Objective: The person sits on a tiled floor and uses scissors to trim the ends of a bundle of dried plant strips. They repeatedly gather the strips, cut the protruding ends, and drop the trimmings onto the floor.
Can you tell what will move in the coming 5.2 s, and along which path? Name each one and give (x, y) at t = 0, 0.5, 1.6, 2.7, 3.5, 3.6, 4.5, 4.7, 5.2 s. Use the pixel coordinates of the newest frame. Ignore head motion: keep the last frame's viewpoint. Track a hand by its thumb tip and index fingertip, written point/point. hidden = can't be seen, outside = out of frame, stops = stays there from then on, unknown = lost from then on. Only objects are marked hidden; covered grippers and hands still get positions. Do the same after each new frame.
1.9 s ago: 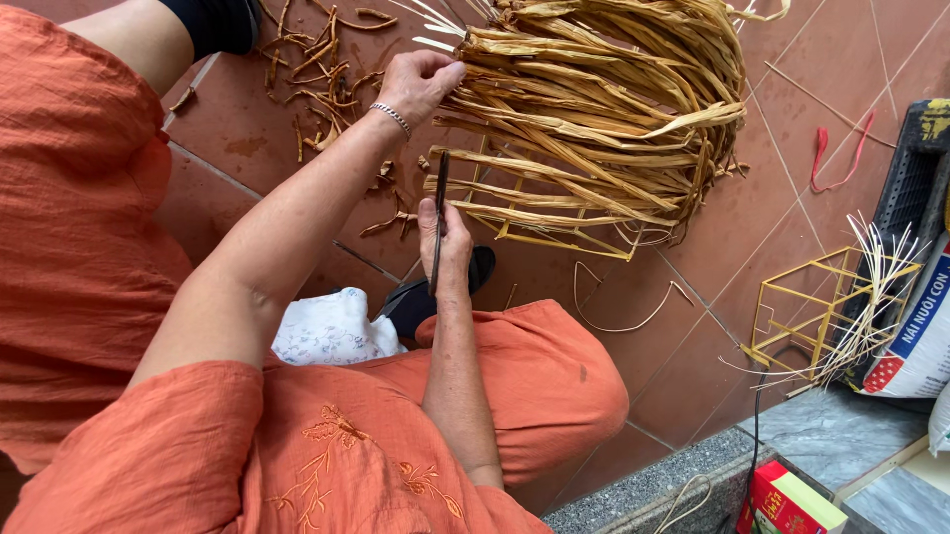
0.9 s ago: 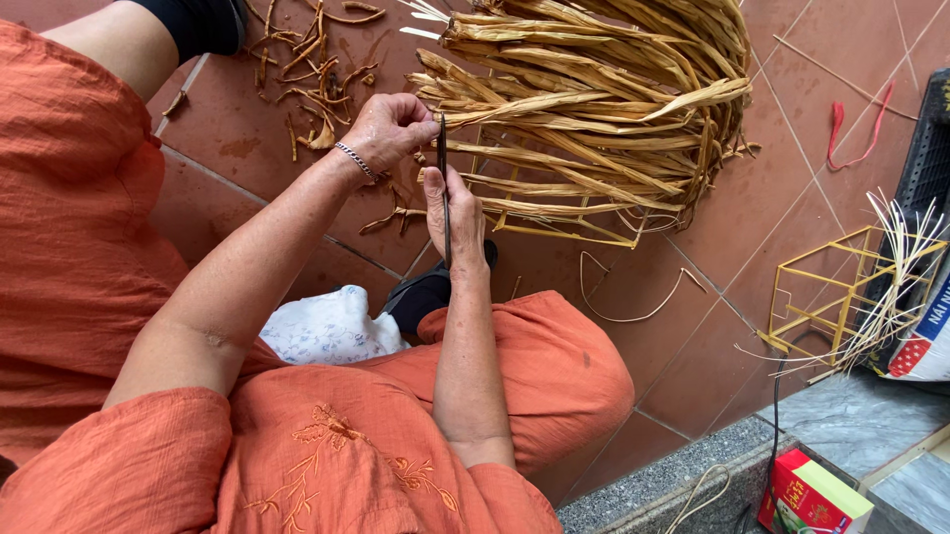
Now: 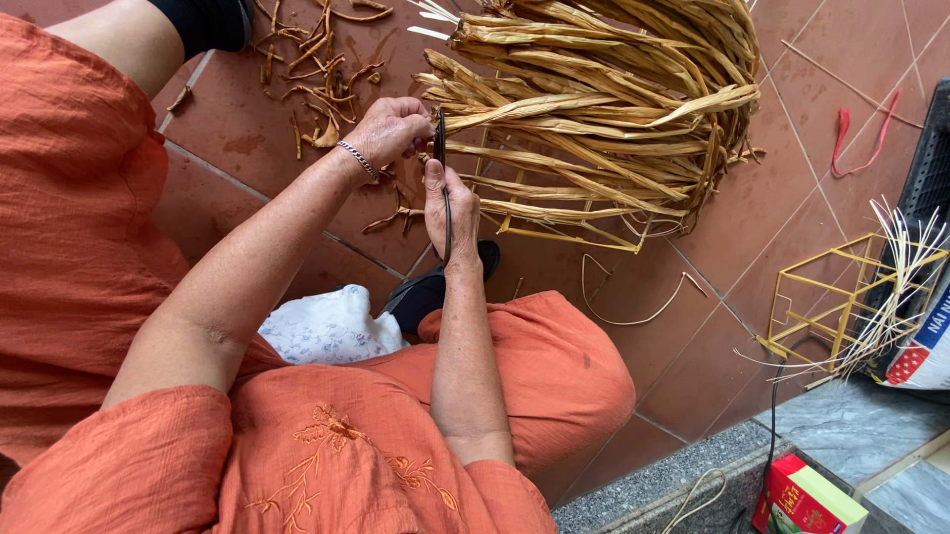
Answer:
black metal scissors: (442, 175) (444, 170) (445, 164) (441, 147) (495, 193) (495, 199) (443, 149) stops
bundle of dried plant strips: (606, 108) (607, 104) (609, 100) (607, 91) (606, 85) (607, 88) (611, 83) stops
left hand: (427, 128)/(429, 134) (428, 127)/(429, 134) (435, 65)/(430, 71) (428, 103)/(428, 106) (432, 52)/(433, 45) (430, 64)/(434, 65) (429, 94)/(425, 96) stops
right hand: (432, 163)/(431, 189) (443, 155)/(424, 179) (461, 148)/(423, 152) (437, 136)/(421, 152) (537, 168)/(478, 167) (534, 173)/(477, 173) (439, 129)/(423, 147) (436, 124)/(425, 142) (435, 123)/(426, 137)

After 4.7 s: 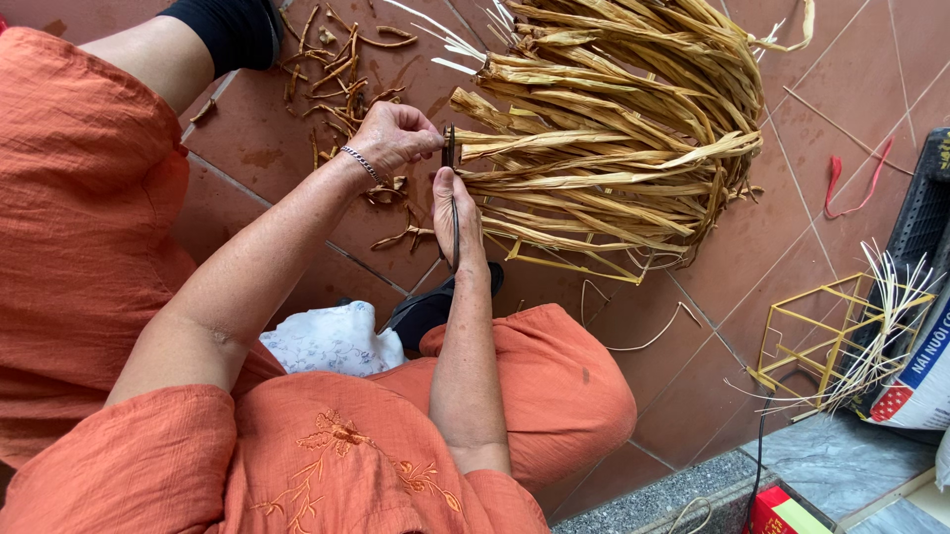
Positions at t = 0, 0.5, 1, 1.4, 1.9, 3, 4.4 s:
black metal scissors: (450, 187) (449, 182) (449, 186) (458, 210) (516, 235) (484, 179) (488, 179)
left hand: (441, 142)/(435, 142) (439, 138)/(437, 140) (418, 137)/(417, 137) (438, 91)/(431, 73) (468, 175)/(467, 171) (473, 102)/(472, 93) (418, 114)/(430, 113)
right hand: (445, 166)/(432, 180) (445, 166)/(433, 176) (454, 167)/(420, 183) (473, 194)/(432, 195) (551, 220)/(497, 210) (488, 161)/(461, 173) (497, 165)/(461, 170)

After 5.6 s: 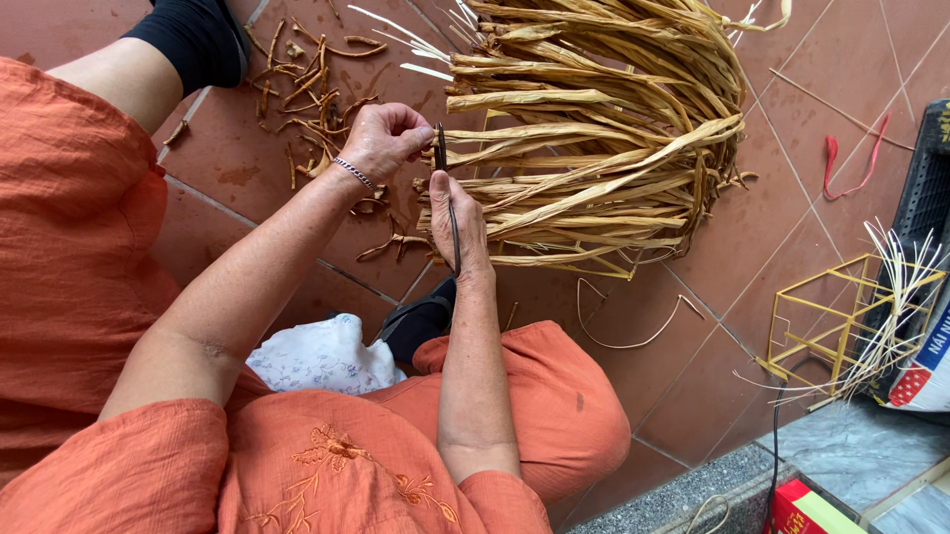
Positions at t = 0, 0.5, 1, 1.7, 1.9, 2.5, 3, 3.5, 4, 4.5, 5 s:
black metal scissors: (444, 187) (451, 189) (480, 182) (460, 178) (459, 173) (455, 173) (472, 191) (465, 180) (465, 176) (462, 174) (495, 173)
left hand: (429, 131)/(428, 134) (407, 150)/(408, 147) (460, 147)/(453, 155) (453, 116)/(448, 120) (448, 121)/(446, 126) (441, 127)/(442, 133) (452, 84)/(448, 76) (457, 117)/(452, 120) (459, 124)/(451, 127) (456, 127)/(448, 130) (430, 119)/(438, 93)
right hand: (438, 173)/(430, 194) (461, 170)/(427, 179) (518, 156)/(453, 169) (464, 157)/(439, 171) (458, 150)/(442, 163) (459, 149)/(436, 178) (501, 163)/(445, 175) (468, 160)/(446, 172) (461, 155)/(447, 170) (460, 152)/(443, 170) (536, 153)/(465, 157)

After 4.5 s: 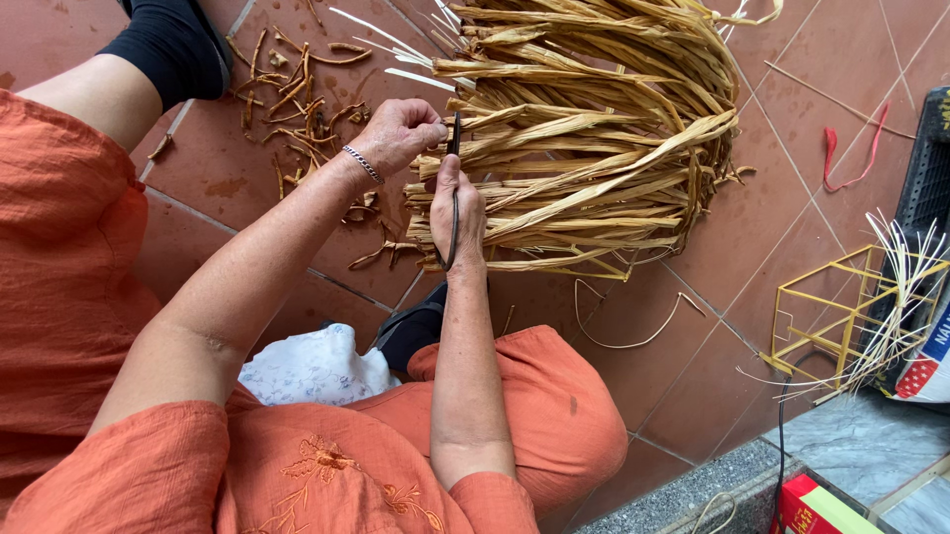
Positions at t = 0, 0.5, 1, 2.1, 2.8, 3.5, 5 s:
black metal scissors: (453, 178) (485, 178) (504, 202) (467, 198) (463, 180) (459, 196) (461, 186)
left hand: (445, 131)/(438, 134) (419, 123)/(427, 97) (458, 191)/(463, 181) (460, 135)/(452, 135) (455, 145)/(452, 145) (471, 96)/(466, 99) (430, 68)/(427, 68)
right hand: (449, 157)/(434, 174) (525, 156)/(455, 161) (542, 177)/(478, 198) (470, 177)/(441, 199) (465, 167)/(440, 183) (465, 174)/(436, 202) (472, 166)/(432, 184)

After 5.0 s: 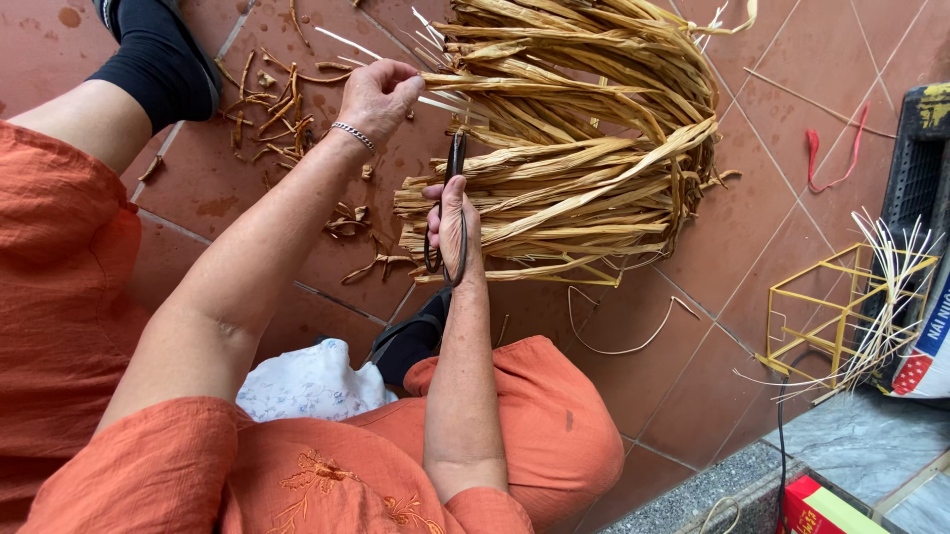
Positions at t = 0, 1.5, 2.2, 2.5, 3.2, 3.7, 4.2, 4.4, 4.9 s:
black metal scissors: (453, 197) (428, 189) (507, 202) (500, 215) (478, 204) (462, 193) (455, 194) (449, 197) (364, 286)
bundle of dried plant strips: (573, 136) (569, 139) (573, 137) (571, 144) (568, 143) (567, 143) (567, 144) (562, 155) (562, 155)
left hand: (419, 83)/(417, 84) (413, 134)/(414, 137) (459, 148)/(461, 128) (461, 200)/(465, 183) (460, 128)/(461, 126) (450, 143)/(450, 142) (443, 146)/(445, 149) (412, 131)/(410, 139) (331, 181)/(337, 174)
right hand: (462, 178)/(425, 196) (432, 170)/(410, 198) (527, 179)/(473, 187) (525, 185)/(473, 202) (493, 185)/(451, 196) (463, 176)/(442, 197) (465, 175)/(437, 199) (456, 175)/(424, 200) (333, 302)/(364, 291)

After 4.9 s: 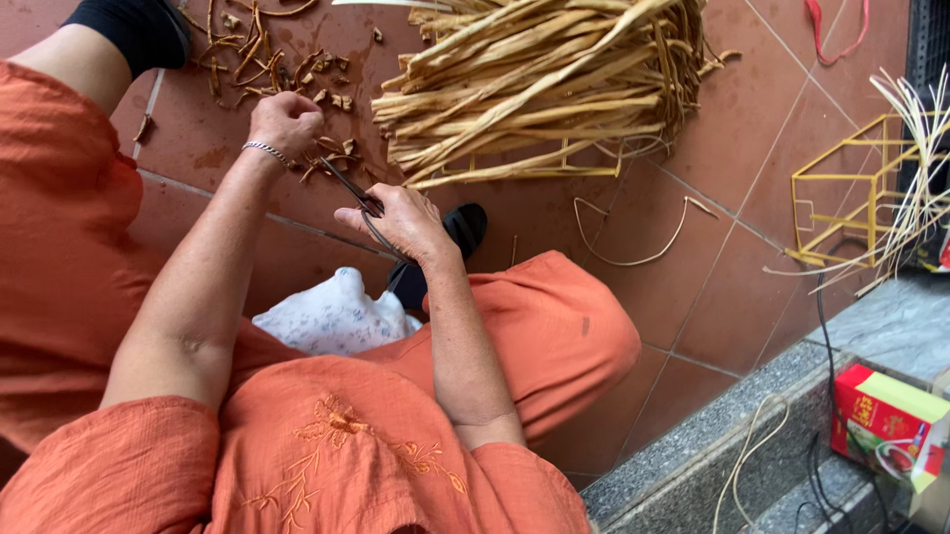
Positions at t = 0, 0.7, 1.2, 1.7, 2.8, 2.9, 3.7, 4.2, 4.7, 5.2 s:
black metal scissors: (365, 203) (534, 222) (546, 200) (555, 254) (486, 161) (479, 159) (452, 152) (451, 163) (437, 192) (468, 207)
bundle of dried plant strips: (549, 67) (549, 67) (521, 38) (511, 95) (554, 108) (551, 108) (551, 101) (549, 98) (555, 103) (561, 105)
yellow wire basket frame: (545, 122) (545, 122) (542, 119) (546, 172) (564, 167) stops
left hand: (317, 116)/(322, 110) (334, 144)/(335, 142) (491, 140)/(514, 45) (502, 207)/(527, 165) (431, 106)/(428, 105) (432, 113)/(432, 115) (425, 129)/(428, 134) (417, 132)/(419, 140) (377, 82)/(376, 79) (476, 38)/(479, 25)
right hand: (337, 218)/(367, 212) (566, 174)/(545, 178) (548, 157)/(559, 166) (558, 221)/(564, 223) (485, 137)/(466, 169) (475, 137)/(461, 166) (443, 141)/(448, 168) (454, 133)/(438, 184) (416, 218)/(446, 209) (445, 219)/(461, 206)

